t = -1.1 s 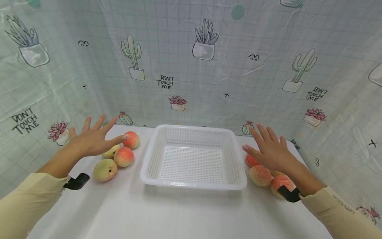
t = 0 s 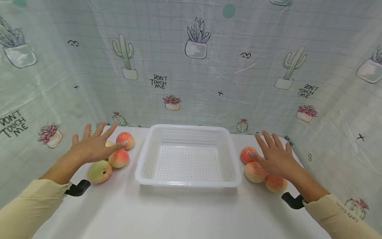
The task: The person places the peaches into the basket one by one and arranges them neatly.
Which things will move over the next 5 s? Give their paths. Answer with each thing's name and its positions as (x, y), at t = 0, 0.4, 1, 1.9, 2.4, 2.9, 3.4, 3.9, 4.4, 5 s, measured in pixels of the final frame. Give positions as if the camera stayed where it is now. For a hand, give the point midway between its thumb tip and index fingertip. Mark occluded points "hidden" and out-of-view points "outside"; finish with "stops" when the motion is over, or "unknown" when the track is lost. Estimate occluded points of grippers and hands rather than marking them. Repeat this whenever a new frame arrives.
left hand: (118, 134) (125, 134) (135, 136) (140, 140) (143, 145) stops
right hand: (252, 144) (255, 148) (259, 156) (267, 169) (273, 175) (274, 178) (274, 179) (275, 181) (280, 184) (277, 180)

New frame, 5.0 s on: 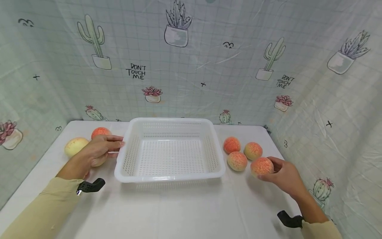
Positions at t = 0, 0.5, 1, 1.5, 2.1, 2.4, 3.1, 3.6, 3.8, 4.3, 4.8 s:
orange-red speckled peach: (262, 168) (257, 163) (250, 160) (244, 155) (238, 152) (235, 150) (227, 148) (221, 146) (219, 145) (212, 142) (204, 141)
right hand: (258, 168) (256, 163) (250, 158) (242, 155) (236, 152) (234, 150) (226, 148) (219, 146) (217, 146) (210, 144) (203, 143)

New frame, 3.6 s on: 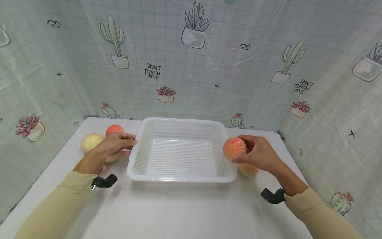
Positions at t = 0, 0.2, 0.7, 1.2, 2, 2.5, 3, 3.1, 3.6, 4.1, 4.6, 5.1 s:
orange-red speckled peach: (235, 149) (232, 147) (225, 144) (218, 142) (208, 141) (203, 140) (198, 140) (196, 140) (190, 139) (185, 137) (179, 136) (176, 133)
right hand: (232, 149) (229, 149) (222, 146) (215, 145) (205, 145) (199, 144) (193, 144) (192, 144) (186, 141) (180, 140) (175, 139) (171, 137)

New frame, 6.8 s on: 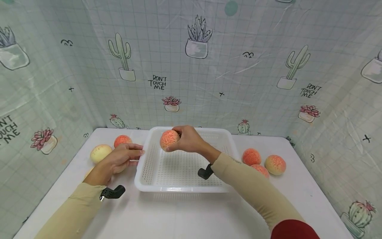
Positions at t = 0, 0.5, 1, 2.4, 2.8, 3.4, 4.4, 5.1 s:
orange-red speckled peach: (169, 141) (168, 141) (166, 141) (165, 144) (164, 145) (164, 149) (167, 152) (167, 152)
right hand: (166, 144) (163, 143) (161, 144) (161, 148) (161, 149) (161, 153) (166, 140) (197, 128)

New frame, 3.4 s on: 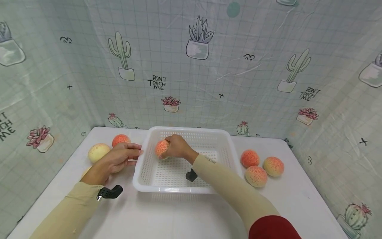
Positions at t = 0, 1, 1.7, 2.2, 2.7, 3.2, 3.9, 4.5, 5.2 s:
pink-yellow speckled peach: (256, 177) (256, 177) (256, 177) (256, 177) (256, 177) (256, 177) (257, 176) (260, 175) (259, 168)
right hand: (160, 153) (165, 140) (196, 129) (227, 134) (251, 150) (258, 168) (257, 176) (260, 174) (257, 167)

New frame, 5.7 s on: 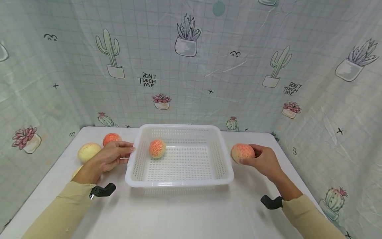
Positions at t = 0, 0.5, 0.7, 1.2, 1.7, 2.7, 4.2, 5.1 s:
pink-yellow speckled peach: (243, 154) (238, 149) (235, 148) (230, 145) (223, 143) (211, 141) (194, 138) (188, 139)
right hand: (242, 153) (236, 149) (234, 148) (228, 145) (221, 143) (209, 141) (192, 139) (185, 141)

